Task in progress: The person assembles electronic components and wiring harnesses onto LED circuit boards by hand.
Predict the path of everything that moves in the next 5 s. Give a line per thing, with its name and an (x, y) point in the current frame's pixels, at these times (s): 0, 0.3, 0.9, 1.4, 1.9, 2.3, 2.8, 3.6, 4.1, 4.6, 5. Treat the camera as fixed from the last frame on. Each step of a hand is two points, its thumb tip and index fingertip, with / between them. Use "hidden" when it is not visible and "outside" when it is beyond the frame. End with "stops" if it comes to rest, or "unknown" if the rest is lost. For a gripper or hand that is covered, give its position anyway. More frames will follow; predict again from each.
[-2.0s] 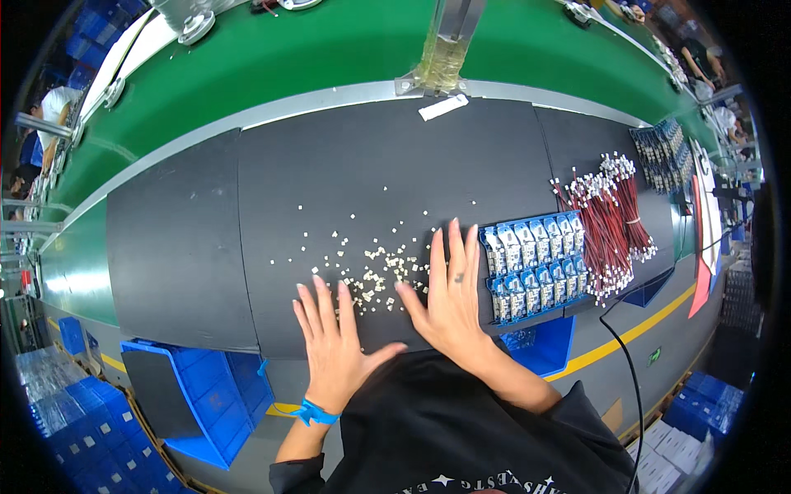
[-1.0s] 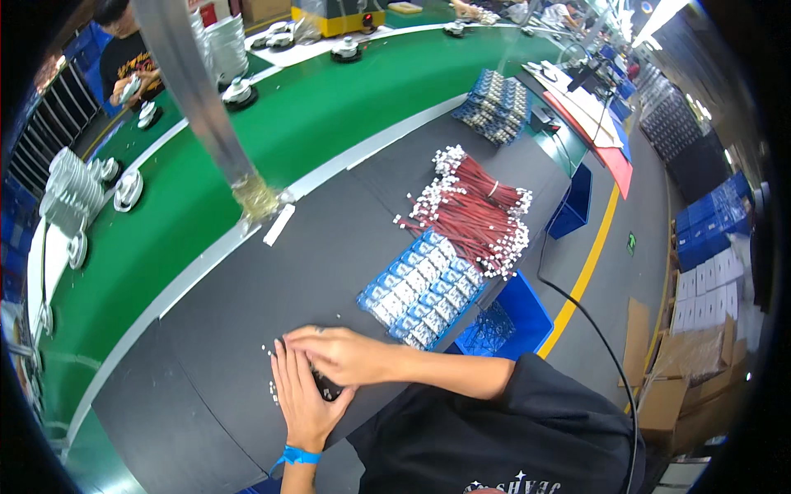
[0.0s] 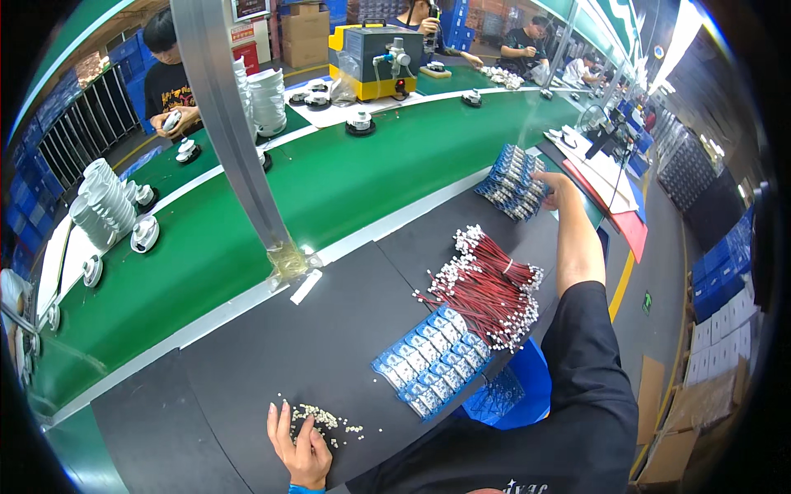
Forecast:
stack of blue circuit board panels: (513, 180) (522, 181) (518, 178) (468, 165) (365, 278) stops
single blue circuit board panel: hidden hidden hidden hidden (372, 270) (366, 272) (366, 273) (286, 428) (308, 476) (318, 467) (291, 464)
left hand: (308, 431)/(307, 420) (311, 430)/(311, 419) (316, 426)/(315, 417) (317, 426)/(318, 418) (315, 427)/(315, 419) (314, 426)/(316, 418) (322, 449)/(324, 437) (302, 456)/(281, 435) (306, 481)/(286, 473) (311, 469)/(297, 466) (296, 471)/(285, 467)
right hand: (527, 173)/(541, 190) (536, 171)/(547, 183) (532, 155)/(534, 159) (499, 160)/(496, 162) (383, 283)/(392, 272) (400, 278)/(437, 231) (396, 283)/(418, 248) (349, 372)/(351, 354) (326, 436)/(335, 438) (303, 430)/(310, 434) (303, 429)/(307, 429)

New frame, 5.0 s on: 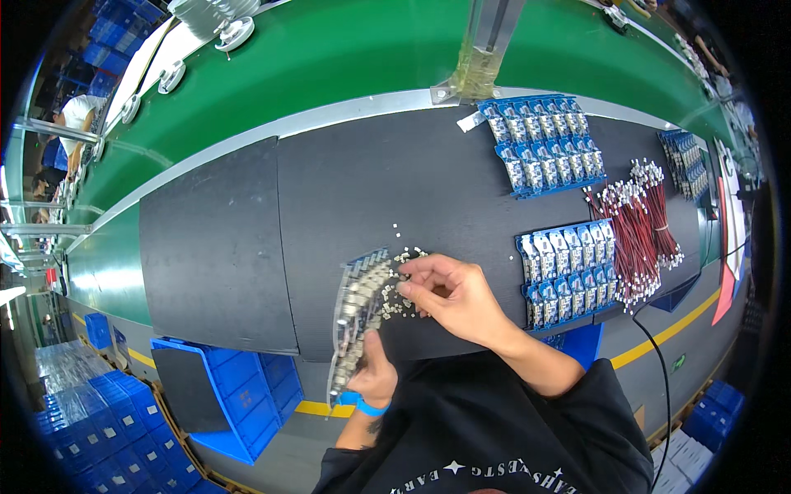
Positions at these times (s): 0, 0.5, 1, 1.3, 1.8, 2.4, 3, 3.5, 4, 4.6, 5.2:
single blue circuit board panel: (357, 319) (382, 322) (376, 318) (356, 310) (382, 311) (378, 303) (382, 306) (333, 305) (376, 300) (334, 289) (323, 291)
left hand: (365, 333)/(352, 323) (379, 326)/(372, 314) (378, 329)/(368, 317) (366, 325)/(348, 313) (376, 318)/(369, 304) (373, 311)/(370, 296) (371, 312)/(368, 297) (344, 319)/(325, 305) (363, 306)/(357, 289) (371, 329)/(339, 293) (360, 323)/(322, 294)
right hand: (406, 285)/(407, 285) (394, 283)/(392, 288) (399, 282)/(396, 293) (395, 276)/(395, 275) (397, 274)/(395, 282) (399, 273)/(391, 275) (403, 278)/(395, 283) (407, 270)/(404, 266) (410, 270)/(397, 276) (391, 308)/(397, 310) (389, 300)/(394, 292)

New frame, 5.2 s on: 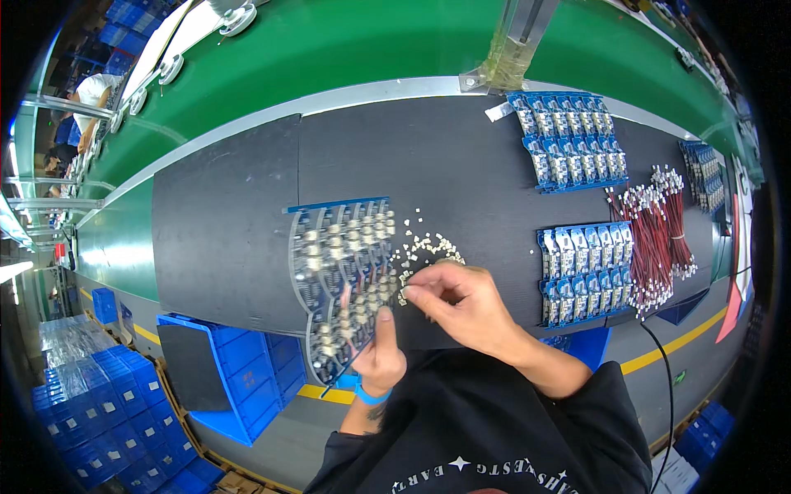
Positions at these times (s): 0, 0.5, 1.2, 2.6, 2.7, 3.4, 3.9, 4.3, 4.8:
single blue circuit board panel: (345, 279) (344, 277) (373, 271) (377, 269) (379, 265) (327, 282) (345, 296) (380, 321) (378, 317)
left hand: (381, 313)/(345, 283) (380, 304)/(363, 281) (391, 307)/(376, 278) (401, 313)/(372, 278) (390, 303)/(356, 274) (367, 334)/(316, 284) (377, 331)/(327, 303) (394, 335)/(363, 329) (391, 333)/(364, 334)
right hand: (412, 292)/(417, 284) (419, 282)/(420, 280) (397, 305)/(396, 300) (386, 326)/(382, 321) (395, 318)/(389, 318) (529, 489)/outside (486, 373)/(496, 359) (430, 260)/(436, 244) (418, 261)/(420, 241)

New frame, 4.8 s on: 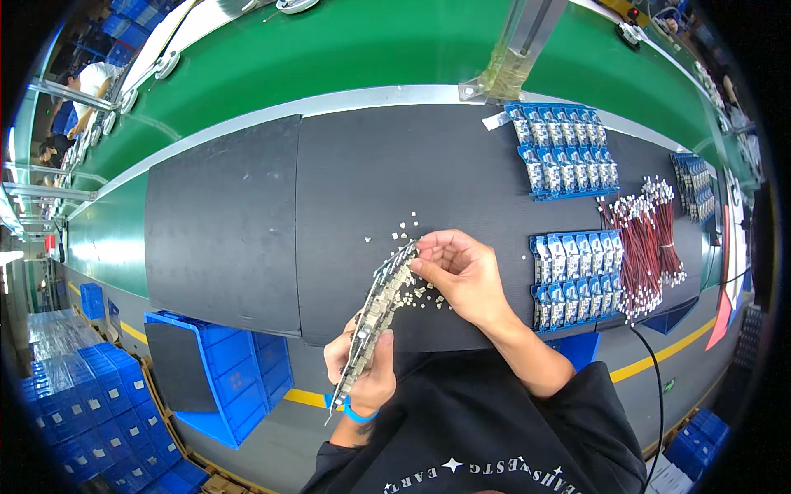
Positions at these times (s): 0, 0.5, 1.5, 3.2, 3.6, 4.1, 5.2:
single blue circuit board panel: (374, 319) (385, 319) (378, 314) (381, 306) (383, 305) (386, 299) (344, 291)
left hand: (387, 335)/(360, 335) (393, 330)/(367, 330) (389, 323)/(361, 315) (388, 316)/(362, 308) (383, 315)/(371, 310) (385, 312)/(373, 306) (380, 333)/(336, 300)
right hand: (416, 264)/(419, 244) (414, 265)/(415, 242) (406, 262)/(410, 232) (405, 263)/(406, 232) (407, 268)/(406, 233) (414, 264)/(413, 227) (401, 301)/(404, 282)

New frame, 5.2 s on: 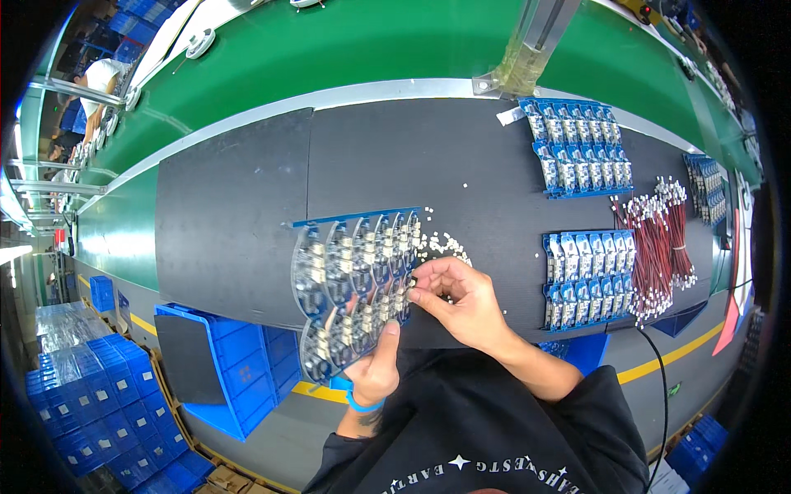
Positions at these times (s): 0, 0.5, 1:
single blue circuit board panel: (356, 287) (374, 294) (379, 292)
left hand: (391, 329)/(347, 296) (396, 327)/(367, 303) (395, 323)/(383, 304)

